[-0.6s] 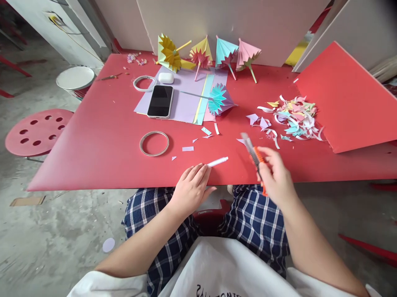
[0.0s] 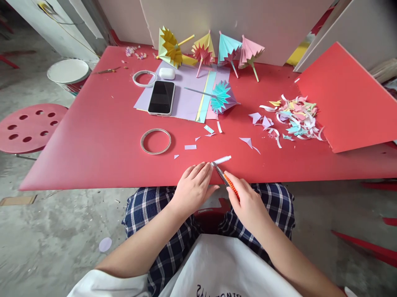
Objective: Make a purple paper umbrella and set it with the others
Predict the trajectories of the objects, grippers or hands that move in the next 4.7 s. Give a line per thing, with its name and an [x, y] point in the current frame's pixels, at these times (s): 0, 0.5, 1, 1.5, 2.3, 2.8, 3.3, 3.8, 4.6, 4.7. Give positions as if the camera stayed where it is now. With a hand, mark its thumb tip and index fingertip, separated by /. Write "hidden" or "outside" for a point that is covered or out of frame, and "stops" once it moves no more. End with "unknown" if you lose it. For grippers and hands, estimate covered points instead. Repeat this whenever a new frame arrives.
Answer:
orange utility knife: [230, 183] [217, 170] [218, 171] [217, 169] [220, 174] [219, 174] [218, 173] [219, 174] [227, 168] [223, 172]
left hand: [218, 186]/[216, 167] [219, 188]/[214, 168] [218, 187]/[215, 167] [214, 182]/[214, 167] [214, 178]/[213, 164] [214, 176]/[214, 168] [211, 175]/[209, 173] [211, 176]/[208, 174] [209, 181]/[216, 167] [211, 184]/[217, 167]
right hand: [230, 189]/[225, 173] [228, 193]/[219, 171] [230, 196]/[221, 174] [227, 190]/[220, 170] [229, 189]/[221, 169] [229, 191]/[221, 170] [230, 192]/[221, 171] [234, 197]/[222, 175] [231, 177]/[227, 157] [230, 183]/[224, 163]

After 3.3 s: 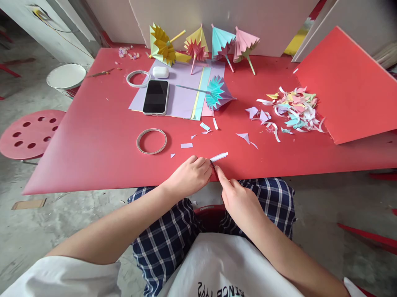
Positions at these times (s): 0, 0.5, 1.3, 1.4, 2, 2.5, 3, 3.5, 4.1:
orange utility knife: [215, 170] [215, 171] [224, 165] [220, 169] [216, 169] [217, 171] [215, 168] [215, 169] [230, 174]
left hand: [208, 172]/[206, 171] [208, 174]/[205, 172] [206, 179]/[212, 165] [209, 182]/[214, 165] [212, 188]/[212, 164] [213, 190]/[212, 163] [214, 189]/[212, 164] [213, 188]/[213, 164] [188, 157]/[191, 155]
right hand: [227, 189]/[218, 169] [232, 194]/[220, 172] [228, 173]/[224, 154] [227, 180]/[221, 160] [227, 188]/[218, 167] [228, 188]/[219, 166] [228, 189]/[218, 167] [231, 192]/[219, 169] [241, 188]/[231, 167]

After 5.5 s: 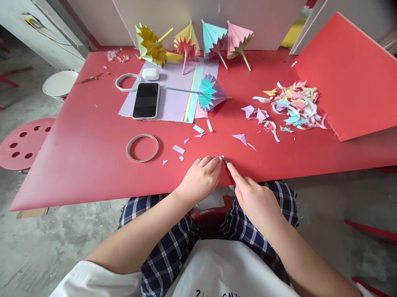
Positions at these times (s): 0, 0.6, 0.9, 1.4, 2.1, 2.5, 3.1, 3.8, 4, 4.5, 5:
purple paper strip with tape: [220, 158] [217, 159] [208, 167] [208, 176] [207, 176] [207, 176] [207, 176] [206, 178] [203, 185] [185, 172] [163, 156]
orange utility knife: [226, 164] [232, 173] [254, 140] [260, 145] stops
tiny white tape offcut: hidden [222, 157] [222, 157] [222, 157] [221, 157] [221, 157] [222, 157] [217, 152] [184, 148] hidden hidden
left hand: [219, 172]/[224, 162] [217, 174]/[222, 163] [207, 183]/[212, 169] [203, 189]/[212, 180] [204, 189]/[212, 180] [204, 188]/[212, 180] [203, 188]/[212, 179] [201, 190]/[211, 183] [200, 194]/[208, 187] [197, 196]/[206, 190] [160, 160]/[160, 147]
right hand: [240, 186]/[230, 165] [249, 190]/[237, 170] [256, 149]/[258, 134] [226, 157]/[225, 157] [225, 156]/[220, 153] [225, 158]/[219, 156] [226, 155]/[225, 158] [221, 152]/[222, 155] [189, 145]/[190, 149] [177, 146]/[180, 149] [176, 144]/[177, 146]

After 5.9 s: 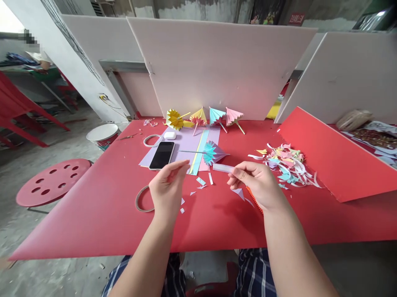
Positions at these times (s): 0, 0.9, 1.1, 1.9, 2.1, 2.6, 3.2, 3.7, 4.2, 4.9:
purple paper strip with tape: [224, 168] [209, 175] [210, 175] [207, 181] [207, 182] [208, 181] [210, 180] [213, 174] [205, 169] [207, 170]
white tape backing strip: hidden hidden hidden hidden hidden hidden hidden [228, 171] [231, 166] [216, 190]
left hand: [189, 167]/[189, 161] [206, 179]/[208, 178] [207, 181]/[209, 179] [203, 184]/[209, 186] [203, 185]/[208, 186] [205, 185]/[209, 186] [207, 184]/[210, 186] [203, 180]/[206, 182] [195, 172]/[198, 176] [197, 173]/[199, 175]
right hand: [232, 169]/[230, 177] [212, 181]/[207, 179] [214, 180]/[209, 178] [214, 184]/[208, 182] [214, 184]/[208, 183] [215, 184]/[209, 182] [215, 179]/[213, 182] [234, 166]/[231, 170] [235, 161]/[234, 163] [210, 177]/[205, 174]

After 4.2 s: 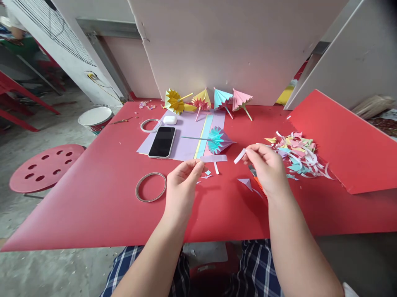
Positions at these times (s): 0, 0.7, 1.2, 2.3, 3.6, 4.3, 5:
purple paper strip with tape: [215, 158] [216, 160] [218, 161] [293, 143] [335, 142] [278, 155] [284, 156]
purple paper umbrella with blue handle: [219, 141] [219, 141] [219, 141] [219, 141] [253, 144] [281, 194] [263, 203]
white tape backing strip: [240, 155] [222, 180] stops
left hand: [203, 162]/[205, 166] [206, 163]/[207, 166] [206, 164]/[209, 166] [345, 214]/[363, 191] [255, 159]/[247, 144] [293, 200]/[280, 191] [283, 218]/[277, 204]
right hand: [249, 150]/[246, 153] [221, 169]/[214, 164] [221, 164]/[215, 167] [299, 146]/[295, 149] [337, 148]/[334, 145] [285, 158]/[277, 159] [289, 159]/[286, 159]

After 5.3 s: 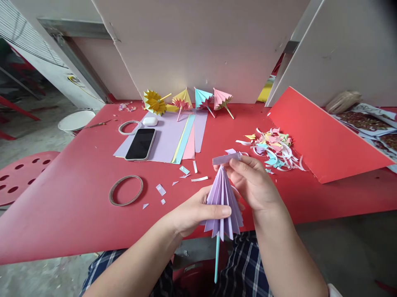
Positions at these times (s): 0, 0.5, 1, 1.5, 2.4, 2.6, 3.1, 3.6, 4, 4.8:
purple paper strip with tape: [226, 159] [218, 164] [215, 165] [224, 161] [225, 166] [225, 166] [224, 167] [225, 168] [225, 168] [222, 170]
purple paper umbrella with blue handle: [221, 205] [219, 209] [209, 209] [205, 210] [207, 208] [207, 207] [205, 210] [207, 208] [207, 208] [202, 206]
left hand: [233, 212]/[238, 202] [225, 197]/[233, 192] [227, 200]/[229, 202] [225, 204]/[226, 201] [225, 206]/[226, 203] [224, 204]/[226, 203] [222, 210]/[225, 208] [222, 206]/[225, 205] [223, 207]/[225, 206] [225, 201]/[222, 205]
right hand: [232, 159]/[227, 163] [222, 163]/[219, 173] [221, 164]/[212, 165] [228, 162]/[219, 163] [225, 166]/[217, 178] [225, 167]/[215, 176] [225, 167]/[212, 172] [225, 170]/[218, 183] [224, 169]/[215, 179] [224, 172]/[204, 168]

